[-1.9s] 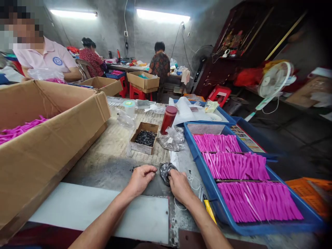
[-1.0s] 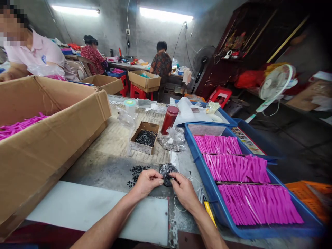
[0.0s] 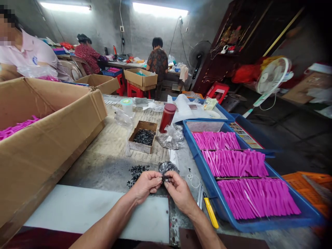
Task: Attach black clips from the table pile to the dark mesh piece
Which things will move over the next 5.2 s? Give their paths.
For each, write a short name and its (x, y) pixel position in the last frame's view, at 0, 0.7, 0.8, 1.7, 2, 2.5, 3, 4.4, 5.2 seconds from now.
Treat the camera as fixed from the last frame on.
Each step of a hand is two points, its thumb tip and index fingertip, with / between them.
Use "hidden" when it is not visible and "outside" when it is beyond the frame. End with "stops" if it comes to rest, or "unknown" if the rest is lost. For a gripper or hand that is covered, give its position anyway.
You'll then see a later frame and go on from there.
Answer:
small black clip: (163, 178) (163, 180) (163, 180) (164, 182) (163, 182) (144, 138) hidden hidden hidden
left hand: (163, 179)/(162, 182) (164, 180)/(162, 183) (164, 181)/(162, 184) (165, 184)/(162, 185) (165, 184)/(162, 185) (146, 140)/(145, 142) (147, 168)/(149, 170) (158, 175)/(159, 177) (161, 177)/(161, 179)
right hand: (166, 183)/(163, 179) (167, 184)/(165, 180) (166, 185)/(165, 180) (165, 185)/(165, 177) (165, 185)/(165, 177) (173, 185)/(171, 181) (176, 187)/(173, 184) (171, 176)/(167, 177) (171, 174)/(167, 170)

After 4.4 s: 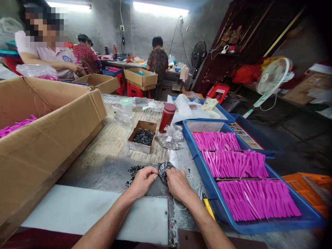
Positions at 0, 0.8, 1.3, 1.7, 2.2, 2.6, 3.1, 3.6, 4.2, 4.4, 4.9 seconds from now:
left hand: (157, 176)/(158, 178) (160, 178)/(160, 179) (164, 181)/(162, 181) (163, 180)/(161, 180) (163, 180)/(161, 180) (162, 178)/(161, 180) (162, 179)/(161, 181) stops
right hand: (170, 177)/(166, 178) (171, 175)/(167, 171) (166, 177)/(165, 172) (165, 181)/(163, 177) stops

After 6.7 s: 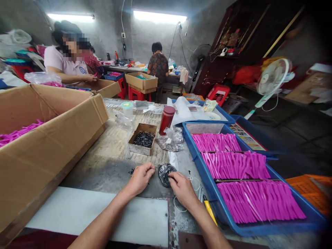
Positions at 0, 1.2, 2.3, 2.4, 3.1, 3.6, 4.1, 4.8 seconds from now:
left hand: (153, 170)/(155, 174) (157, 180)/(158, 179) (161, 180)/(159, 180) stops
right hand: (171, 178)/(167, 178) (171, 178)/(166, 178) (165, 180)/(165, 180) (165, 180)/(164, 181) (165, 180)/(164, 180) (164, 180)/(162, 182) (165, 180)/(164, 185) (164, 181)/(164, 186)

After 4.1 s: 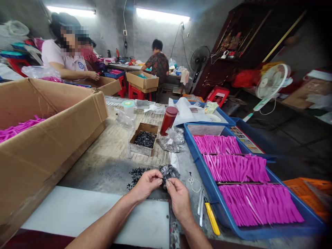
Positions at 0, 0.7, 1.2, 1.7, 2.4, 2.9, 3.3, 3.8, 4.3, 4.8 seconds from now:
small black clip: (163, 180) (164, 180) (164, 181) (165, 181) (164, 180) (164, 181) (164, 180) (159, 172) (148, 137) hidden
left hand: (165, 181)/(162, 181) (165, 181)/(163, 182) (165, 182)/(163, 183) (165, 182)/(163, 184) (165, 182)/(162, 182) (164, 182)/(162, 182) (164, 182)/(162, 183) (160, 171)/(157, 173) (146, 141)/(149, 141) (145, 173)/(146, 175)
right hand: (167, 181)/(165, 186) (167, 182)/(166, 188) (167, 181)/(165, 187) (166, 182)/(165, 188) (166, 181)/(164, 187) (167, 182)/(166, 188) (166, 182)/(165, 187) (171, 182)/(167, 185) (178, 184)/(174, 187) (178, 184)/(174, 186)

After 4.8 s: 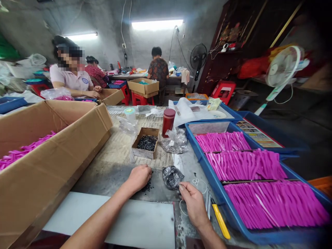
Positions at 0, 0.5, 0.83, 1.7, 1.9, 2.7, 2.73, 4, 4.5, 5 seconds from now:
small black clip: hidden hidden hidden hidden hidden hidden hidden (161, 174) (163, 178) (164, 180)
left hand: (149, 175)/(149, 178) (151, 175)/(152, 178) (149, 174)/(151, 176) (152, 177)/(155, 178) (152, 174)/(154, 177) (158, 176)/(158, 179) (159, 176)/(159, 180) (159, 177)/(162, 176) (164, 179)/(165, 178) (165, 179)/(164, 182)
right hand: (180, 185)/(176, 188) (182, 185)/(178, 188) (181, 185)/(178, 188) (181, 184)/(179, 187) (180, 184)/(177, 186) (178, 179)/(174, 181) (177, 179)/(173, 180) (174, 180)/(169, 180) (177, 182)/(169, 179) (171, 182)/(169, 181)

